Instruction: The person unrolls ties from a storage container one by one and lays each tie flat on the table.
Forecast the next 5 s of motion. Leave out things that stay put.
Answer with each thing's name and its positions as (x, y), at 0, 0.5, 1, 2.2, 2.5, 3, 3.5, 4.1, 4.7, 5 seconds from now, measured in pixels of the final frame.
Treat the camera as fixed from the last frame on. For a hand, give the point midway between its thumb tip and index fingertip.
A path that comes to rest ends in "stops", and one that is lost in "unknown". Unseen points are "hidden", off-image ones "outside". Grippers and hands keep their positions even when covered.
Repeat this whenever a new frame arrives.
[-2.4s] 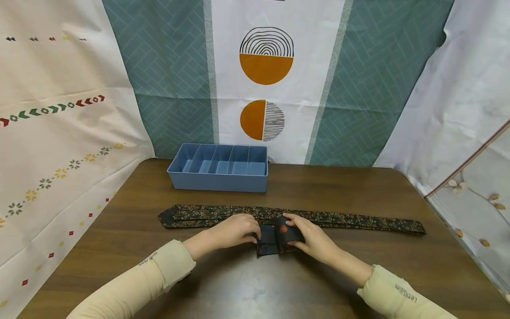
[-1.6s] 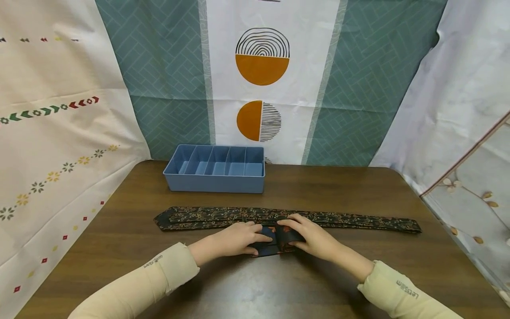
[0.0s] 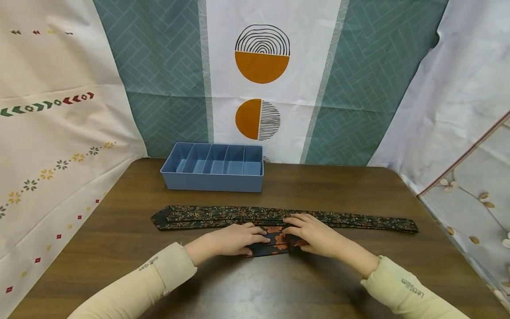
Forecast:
navy tie with orange flowers: (276, 241) (275, 241) (272, 241) (267, 241) (266, 241) (260, 241) (257, 241) (252, 241) (263, 245) (265, 246)
left hand: (260, 249) (257, 249) (252, 249) (242, 248) (240, 248) (232, 247) (226, 247) (218, 250) (256, 242) (266, 245)

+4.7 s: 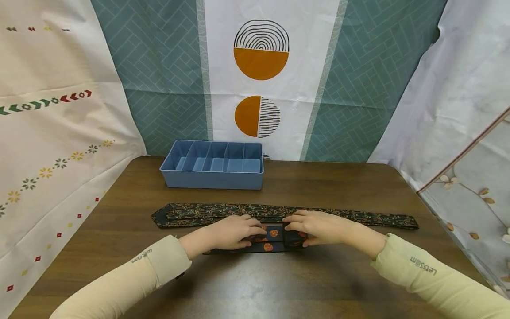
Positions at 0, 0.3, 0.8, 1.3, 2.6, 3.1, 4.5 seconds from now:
left hand: (256, 240) (266, 242) (265, 244) (261, 245) (247, 245) (242, 244) (259, 237)

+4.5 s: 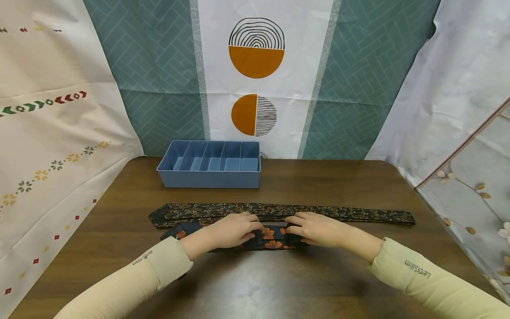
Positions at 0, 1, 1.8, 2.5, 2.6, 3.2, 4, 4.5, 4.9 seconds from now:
navy tie with orange flowers: (257, 241) (260, 243) (256, 242) (252, 242) (252, 243) (253, 243) (258, 241) (247, 237) (234, 229)
left hand: (257, 236) (259, 245) (254, 246) (248, 246) (247, 246) (247, 246) (257, 242) (278, 244) (291, 247)
right hand: (291, 238) (295, 238) (300, 237) (301, 237) (301, 237) (307, 238) (313, 238) stops

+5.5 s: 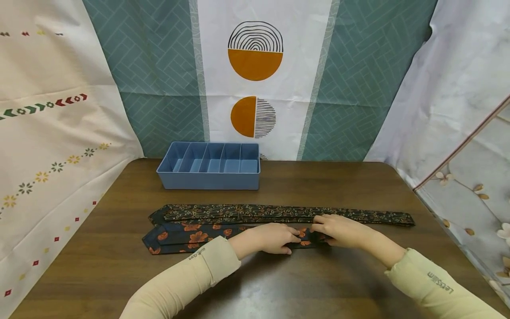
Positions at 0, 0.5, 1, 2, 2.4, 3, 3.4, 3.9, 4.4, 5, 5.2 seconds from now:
navy tie with orange flowers: (233, 232) (233, 232) (235, 231) (238, 232) (240, 231) (243, 231) (246, 232) (248, 233) (251, 233) stops
left hand: (295, 249) (296, 249) (296, 249) (302, 245) (304, 246) (314, 247) (320, 250) (324, 252) (329, 255) stops
right hand: (315, 239) (319, 240) (324, 240) (331, 241) (332, 240) (337, 237) (340, 237) (344, 238) (345, 237) (348, 238) (351, 239)

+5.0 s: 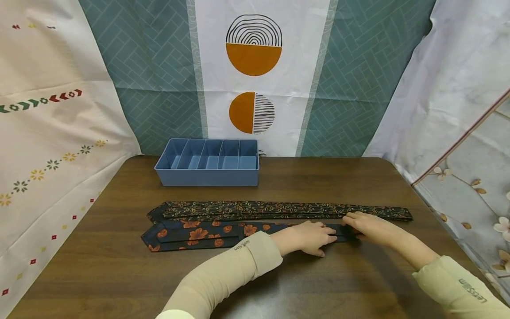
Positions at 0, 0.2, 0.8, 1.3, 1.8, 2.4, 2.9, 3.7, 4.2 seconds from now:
navy tie with orange flowers: (253, 229) (254, 229) (257, 230) (260, 229) (263, 229) (263, 231) (267, 232) (270, 233) (272, 233)
left hand: (330, 250) (329, 250) (332, 252) (333, 253) (340, 253) (350, 247) (359, 246) stops
right hand: (347, 234) (350, 235) (353, 232) (361, 233) (363, 233) (368, 231) (373, 231) (379, 233) (378, 234)

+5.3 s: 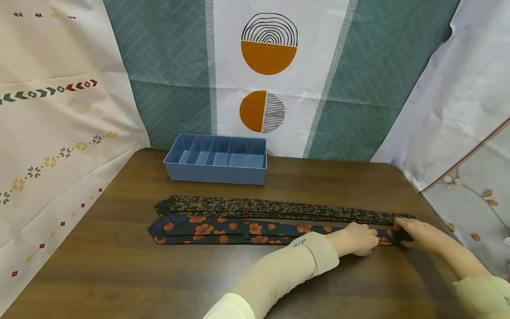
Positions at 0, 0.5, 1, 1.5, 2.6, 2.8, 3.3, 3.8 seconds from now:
left hand: (372, 254) (377, 258) (380, 256) (382, 251) (377, 253) (372, 254) (348, 250) (304, 217)
right hand: (398, 241) (403, 240) (405, 235) (407, 229) stops

